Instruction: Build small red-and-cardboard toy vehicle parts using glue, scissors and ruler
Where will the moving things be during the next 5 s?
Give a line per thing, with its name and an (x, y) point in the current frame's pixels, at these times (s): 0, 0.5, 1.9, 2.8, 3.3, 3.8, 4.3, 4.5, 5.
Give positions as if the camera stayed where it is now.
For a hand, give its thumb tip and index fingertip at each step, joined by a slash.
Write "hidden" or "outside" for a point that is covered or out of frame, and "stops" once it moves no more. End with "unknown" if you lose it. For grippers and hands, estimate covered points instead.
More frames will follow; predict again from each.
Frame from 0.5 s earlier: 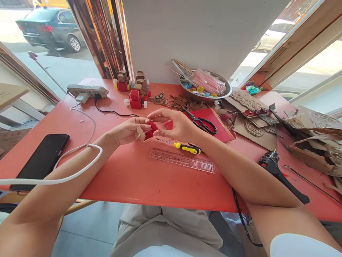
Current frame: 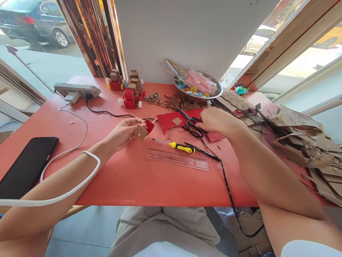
small red and brown cardboard assembly: (144, 129) (145, 130) (146, 136) (150, 141) (146, 137) (142, 126) (144, 128) (143, 127) (150, 132)
black-handled scissors: (191, 124) (193, 115) (170, 144) (169, 145) (198, 112) (184, 128) (175, 155) (181, 156) (174, 157)
thin pale pink straw: (154, 121) (155, 121) (158, 124) (162, 129) (161, 124) (151, 114) (154, 118) (155, 119) (158, 122)
left hand: (150, 127)/(143, 125) (151, 127)/(143, 125) (153, 130)/(147, 126) (162, 137)/(156, 135) (156, 132)/(149, 130) (149, 121)/(142, 120) (149, 126)/(142, 122) (150, 125)/(143, 122) (156, 131)/(148, 127)
right hand: (187, 124)/(200, 125) (189, 123)/(195, 122) (160, 152)/(172, 149) (160, 149)/(170, 147) (178, 115)/(187, 127) (183, 128)/(180, 140) (181, 158)/(181, 166) (186, 160)/(185, 168) (173, 159)/(179, 165)

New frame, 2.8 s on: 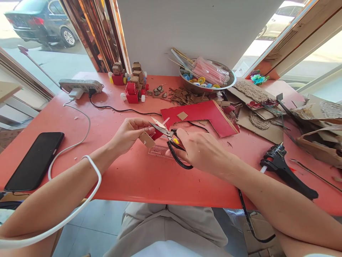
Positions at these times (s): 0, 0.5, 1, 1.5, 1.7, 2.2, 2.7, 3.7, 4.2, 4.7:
small red and brown cardboard assembly: (151, 136) (147, 132) (143, 121) (145, 122) (145, 122) (152, 127) (151, 128) (158, 128) (153, 117) (151, 115)
black-handled scissors: (173, 141) (205, 102) (188, 120) (173, 152) (180, 153) (175, 154) (172, 155) (227, 102) (225, 102) (192, 133)
thin pale pink straw: (164, 123) (163, 117) (152, 108) (156, 111) (157, 113) (161, 116) (160, 116) (175, 120) (176, 105) (172, 102)
left hand: (163, 131)/(158, 130) (157, 126)/(151, 125) (150, 115)/(143, 114) (151, 120)/(144, 117) (151, 120)/(144, 116) (158, 126)/(150, 122) (159, 125)/(149, 121) (145, 113)/(152, 111) (155, 122)/(148, 111) (153, 118)/(145, 107)
right hand: (163, 145)/(174, 143) (182, 107)/(192, 121) (187, 120)/(185, 135) (183, 154)/(185, 163) (189, 157)/(190, 166) (176, 156)/(183, 162) (168, 161)/(186, 163) (185, 110)/(203, 113) (192, 102)/(197, 114) (175, 128)/(184, 143)

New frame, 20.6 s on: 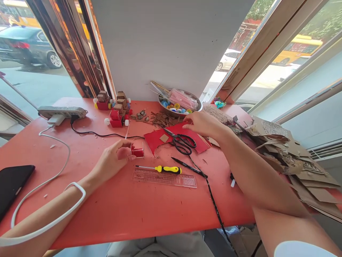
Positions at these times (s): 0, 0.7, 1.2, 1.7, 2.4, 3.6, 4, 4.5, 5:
long wooden skewer: hidden hidden hidden hidden (196, 121) (197, 138) (187, 144) (182, 144) (181, 144)
left hand: (134, 153)/(133, 148) (130, 155)/(131, 148) (130, 156)/(134, 146) (131, 156)/(135, 147) (138, 153)/(131, 142) (136, 156)/(132, 140) (139, 158)/(133, 144) (139, 154)/(134, 141) (135, 146)/(125, 157)

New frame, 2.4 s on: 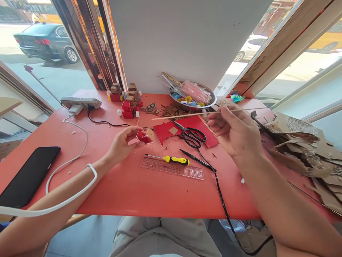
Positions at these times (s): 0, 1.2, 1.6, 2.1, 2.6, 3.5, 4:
black-handled scissors: (189, 134) (189, 134) (189, 134) (189, 134) (189, 134) (193, 147) (191, 157)
long wooden skewer: (208, 114) (208, 130) (197, 136) (192, 136) (191, 135) (169, 121) (177, 124)
left hand: (148, 143)/(141, 132) (147, 145)/(143, 130) (149, 147)/(144, 134) (149, 143)/(144, 131) (145, 135)/(135, 145) (139, 128)/(133, 136) (141, 130)/(135, 137)
right hand: (213, 103)/(215, 112) (207, 127)/(207, 131) (192, 134)/(193, 137) (191, 133)/(192, 137) (189, 133)/(190, 134) (185, 154)/(190, 151) (188, 164)/(189, 169)

